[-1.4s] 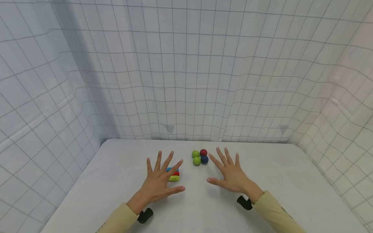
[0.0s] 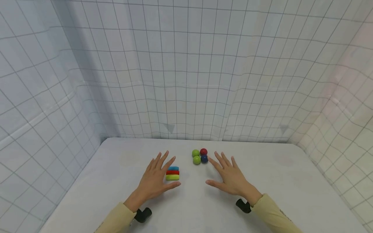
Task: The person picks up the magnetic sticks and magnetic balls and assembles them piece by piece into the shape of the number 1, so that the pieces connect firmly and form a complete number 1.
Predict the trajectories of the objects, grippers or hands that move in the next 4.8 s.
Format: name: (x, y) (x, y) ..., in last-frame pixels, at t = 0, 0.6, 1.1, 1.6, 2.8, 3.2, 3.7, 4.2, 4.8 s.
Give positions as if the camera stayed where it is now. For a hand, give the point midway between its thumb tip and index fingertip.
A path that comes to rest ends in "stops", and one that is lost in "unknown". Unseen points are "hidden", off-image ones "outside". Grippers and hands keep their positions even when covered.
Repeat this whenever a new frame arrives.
yellow magnetic stick: (173, 177) (173, 177) (173, 177) (173, 177) (173, 177) (173, 178) (174, 179) (178, 178) (187, 176)
dark blue magnetic ball: (205, 159) (205, 159) (205, 159) (205, 159) (205, 159) (207, 160) (208, 162) (210, 163) (209, 165)
left hand: (172, 170) (171, 172) (170, 176) (169, 178) (167, 179) (167, 180) (169, 181) (173, 180) (182, 177)
right hand: (202, 169) (202, 163) (201, 161) (199, 159) (198, 160) (199, 162) (201, 163) stops

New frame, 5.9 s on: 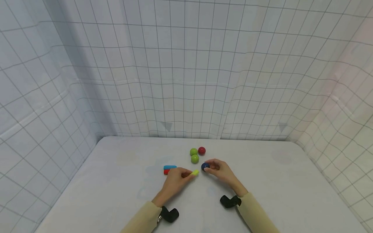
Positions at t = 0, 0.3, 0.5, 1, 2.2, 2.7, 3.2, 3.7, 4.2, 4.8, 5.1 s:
yellow magnetic stick: (194, 174) (195, 173) (195, 174) (197, 173) (199, 173) (199, 172) (200, 171) stops
left hand: (188, 174) (189, 174) (190, 174) (191, 174) (192, 173) (192, 173) (192, 172) (189, 168) (190, 159) stops

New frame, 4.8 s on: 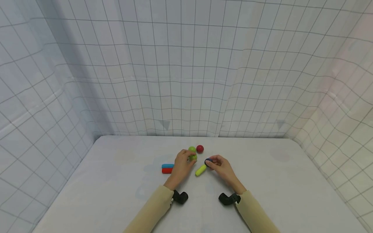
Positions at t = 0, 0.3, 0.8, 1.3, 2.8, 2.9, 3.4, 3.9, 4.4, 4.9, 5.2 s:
green magnetic ball: (194, 157) (193, 157) (194, 159) (194, 161) (192, 171) (192, 171) (193, 172) (194, 173) (195, 173) stops
left hand: (190, 158) (190, 158) (191, 159) (190, 161) (187, 170) (187, 171) (188, 172) (189, 172) stops

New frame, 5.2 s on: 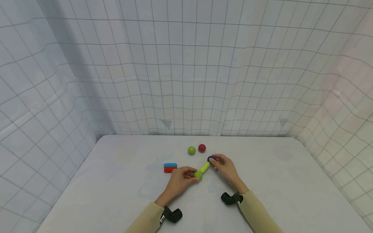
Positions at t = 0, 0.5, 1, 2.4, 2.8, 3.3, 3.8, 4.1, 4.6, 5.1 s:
green magnetic ball: (198, 175) (198, 175) (199, 175) (203, 176) (205, 176) stops
red magnetic stick: (169, 170) (169, 170) (169, 170) (169, 170) (169, 170) (169, 170) (171, 169) (171, 169) (172, 171) (178, 176)
left hand: (193, 175) (192, 174) (193, 175) (196, 176) (191, 176) (174, 170) (168, 170) (168, 170) (168, 171) (174, 176)
right hand: (205, 158) (207, 159) (198, 174) (198, 176) (199, 175) stops

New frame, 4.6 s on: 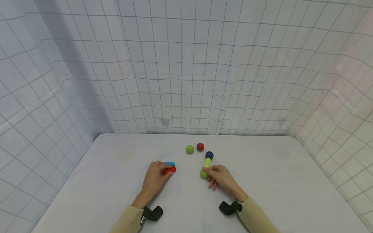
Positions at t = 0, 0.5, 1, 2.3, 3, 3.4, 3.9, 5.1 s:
red magnetic stick: (170, 170) (175, 175) (182, 177) (196, 181) (200, 183) stops
left hand: (166, 171) (172, 175) (178, 178) (191, 180) (194, 181) stops

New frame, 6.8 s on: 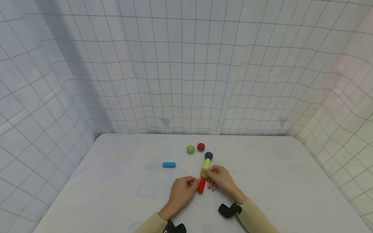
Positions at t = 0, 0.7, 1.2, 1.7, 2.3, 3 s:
green magnetic ball: (191, 150) (191, 150) (191, 150) (191, 150) (192, 151) (191, 161)
left hand: (193, 180) (191, 177) (189, 166) (186, 150) (188, 151) (188, 160)

